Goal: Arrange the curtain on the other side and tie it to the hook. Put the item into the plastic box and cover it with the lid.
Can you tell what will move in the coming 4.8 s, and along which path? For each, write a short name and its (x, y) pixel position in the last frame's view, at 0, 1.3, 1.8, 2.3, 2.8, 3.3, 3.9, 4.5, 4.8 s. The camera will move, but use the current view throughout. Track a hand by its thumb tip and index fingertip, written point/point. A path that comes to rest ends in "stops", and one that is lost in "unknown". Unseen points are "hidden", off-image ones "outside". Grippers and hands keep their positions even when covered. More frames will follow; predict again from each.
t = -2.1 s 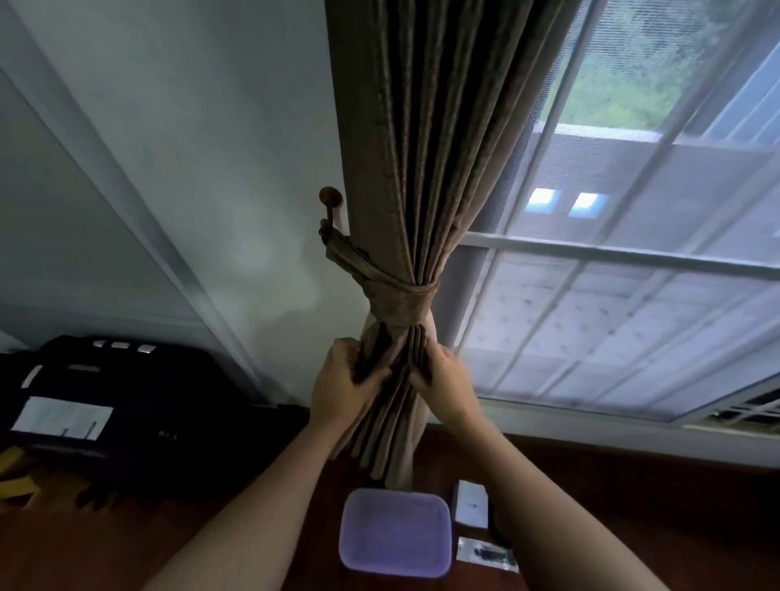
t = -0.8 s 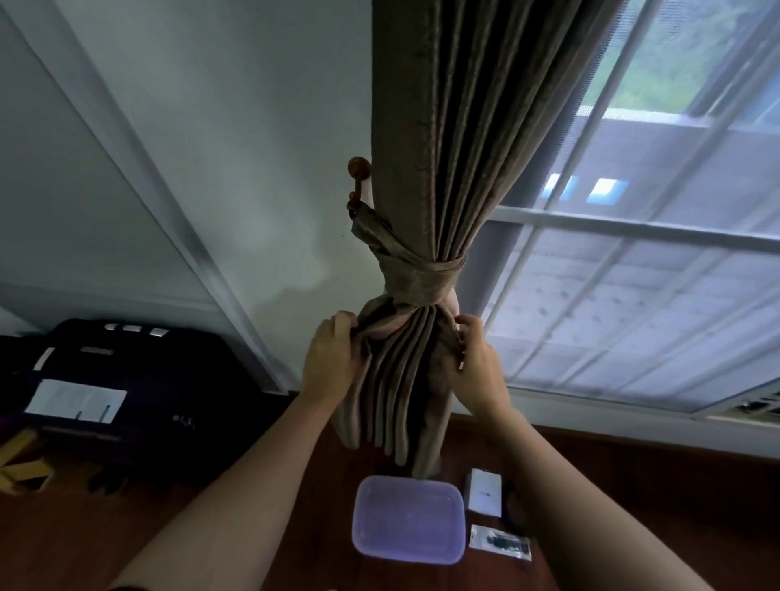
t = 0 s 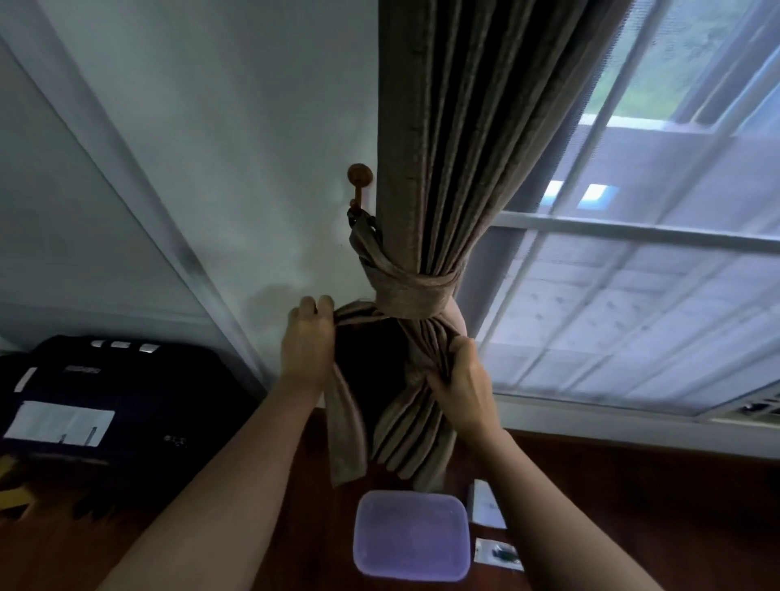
brown pleated curtain: (420, 244) (428, 273) (343, 340) stops
translucent purple plastic box: (412, 536) (412, 536) (412, 536) (412, 536) (413, 538) outside outside outside outside
translucent purple plastic lid: (412, 535) (412, 535) (412, 535) (412, 535) (413, 535) outside outside outside outside
left hand: (319, 350)/(326, 330) (369, 396)/(366, 389) outside/(422, 565) (389, 585)/(376, 573) (369, 531)/(352, 528) outside/(417, 590) outside/(463, 573) outside outside
right hand: (427, 370)/(449, 352) (500, 432)/(505, 404) outside/(558, 565) (466, 590)/(480, 557) (446, 539)/(467, 516) outside/(538, 581) outside outside outside

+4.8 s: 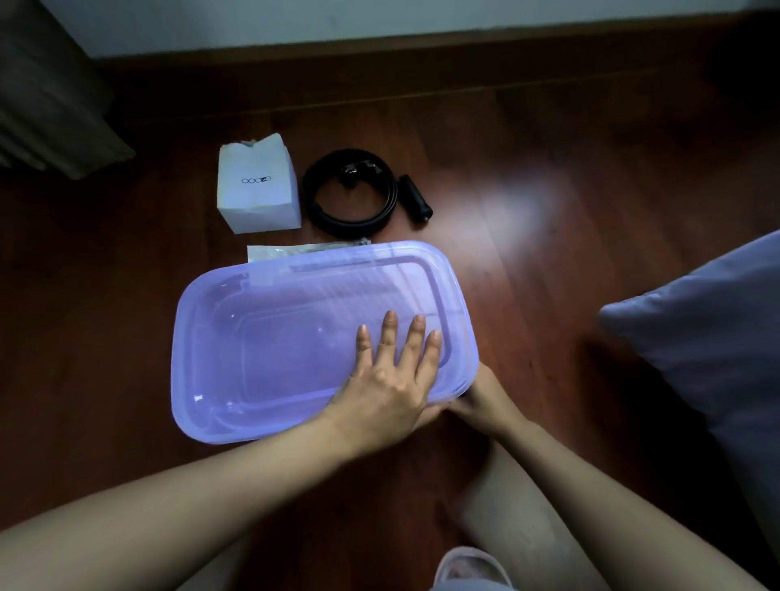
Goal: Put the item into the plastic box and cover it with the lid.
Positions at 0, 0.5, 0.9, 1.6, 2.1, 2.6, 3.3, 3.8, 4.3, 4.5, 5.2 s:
translucent purple plastic lid: (323, 336) (241, 288) (27, 305) outside (30, 389) (26, 379) stops
small white cardboard box: (258, 184) (258, 184) (258, 184) (258, 184) (258, 184) (258, 184) (263, 181) (254, 168) (266, 313) (263, 326) (267, 320)
left hand: (437, 387)/(421, 331) (317, 298)/(342, 265) (87, 390)/(28, 273) outside outside (71, 198)/(45, 169) (290, 181)/(230, 153) (283, 173)/(216, 151) (296, 349)/(261, 303) (305, 348)/(260, 306) (325, 188)/(301, 142)
right hand: (426, 385)/(435, 342) (466, 247)/(445, 236) (164, 210)/(149, 209) (81, 361)/(131, 310) (157, 358)/(166, 312) (237, 165)/(267, 123) (368, 253)/(371, 223) (384, 258)/(391, 220) (386, 269)/(394, 228) (387, 275)/(394, 230) (399, 274)/(411, 229)

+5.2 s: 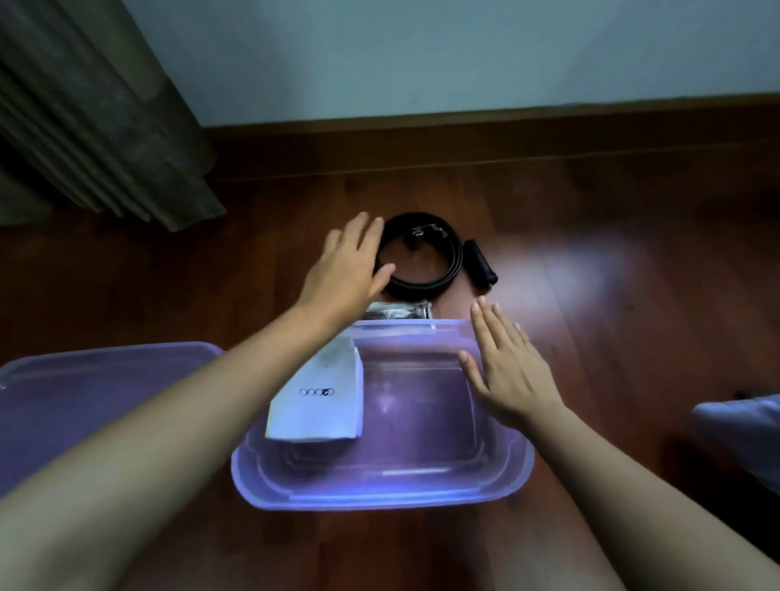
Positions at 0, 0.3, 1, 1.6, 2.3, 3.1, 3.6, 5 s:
coiled black belt: (418, 255) (418, 255) (417, 246) (420, 399) (435, 403) (439, 413) stops
small black cylindrical tool: (480, 264) (480, 264) (480, 264) (480, 264) (480, 264) (474, 277) (435, 298) (438, 416)
clear packet with a dark item: (392, 312) (392, 312) (392, 312) (392, 312) (392, 312) (392, 312) (392, 312) (362, 281)
left hand: (392, 257)/(374, 212) (428, 236)/(421, 191) (402, 221)/(391, 203) (417, 354)/(411, 337) (425, 366)/(403, 354) (466, 266)/(477, 261) (434, 320)/(443, 290) (362, 296)/(374, 250)
right hand: (462, 352)/(476, 302) (464, 349)/(478, 310) (471, 346)/(479, 305) (501, 346)/(492, 314) (492, 355)/(490, 313) stops

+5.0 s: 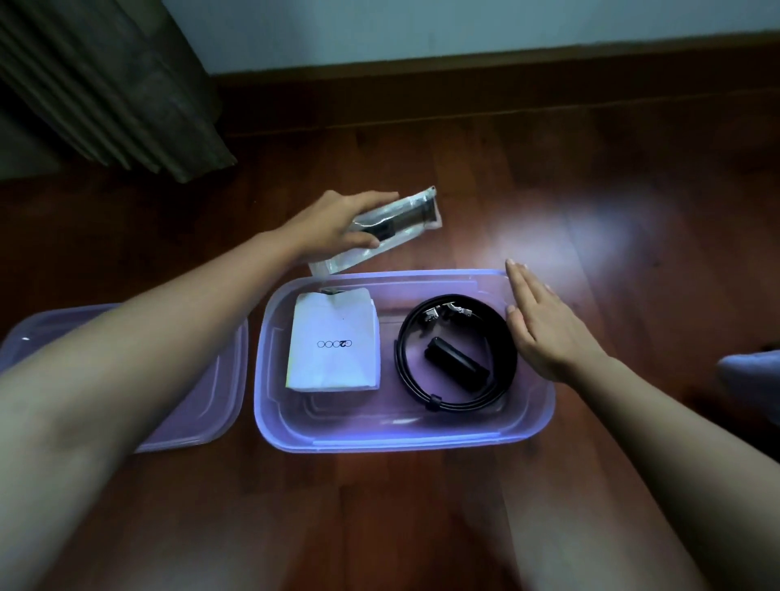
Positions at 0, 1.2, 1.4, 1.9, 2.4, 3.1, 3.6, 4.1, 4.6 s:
translucent purple plastic lid: (124, 378) (124, 378) (124, 378) (124, 378) (124, 378) (118, 369) (96, 276) (377, 327) (401, 357)
clear packet with a dark item: (378, 230) (398, 365) stops
left hand: (378, 245)/(390, 198) (413, 378)/(391, 334) (407, 362)/(379, 306) (416, 351)/(368, 290) (152, 306)/(122, 264) (13, 377)/outside outside (256, 352)/(252, 329) (280, 362)/(258, 338)
right hand: (510, 308)/(510, 261) (506, 310)/(509, 262) (506, 310)/(509, 262) (504, 307)/(510, 262) (227, 251)/(252, 197) (159, 393)/(216, 328) (177, 286)/(263, 162) (456, 347)/(520, 241) (476, 370)/(534, 288)

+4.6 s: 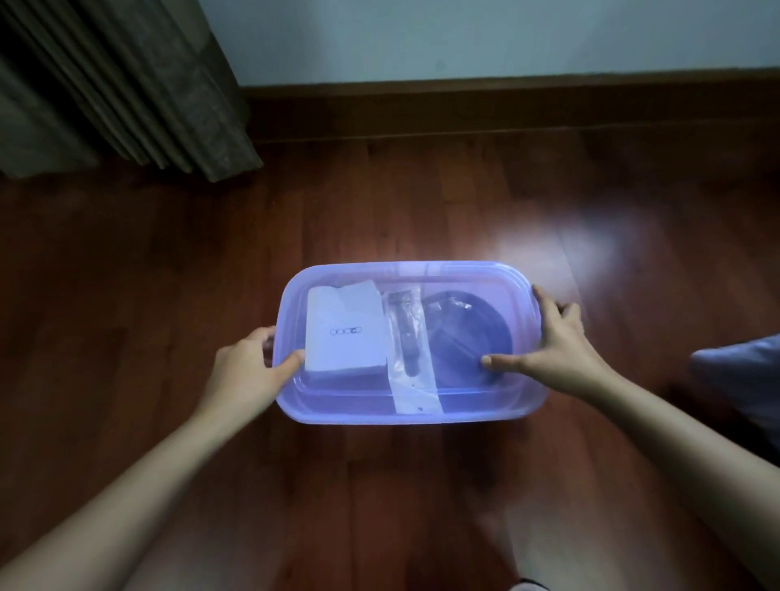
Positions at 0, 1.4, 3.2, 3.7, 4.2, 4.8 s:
translucent purple plastic box: (412, 349) (411, 347) hidden hidden outside outside
translucent purple plastic lid: (411, 340) (410, 341) hidden hidden outside outside
small white cardboard box: (346, 330) (346, 333) hidden hidden outside outside
coiled black belt: (463, 340) (458, 340) hidden hidden (12, 170) (8, 143)
clear packet with a dark item: (411, 349) (411, 351) hidden hidden outside outside
left hand: (304, 340)/(282, 320) (299, 322)/(296, 358) unknown
right hand: (478, 351)/(530, 283) (503, 322)/(533, 311) unknown

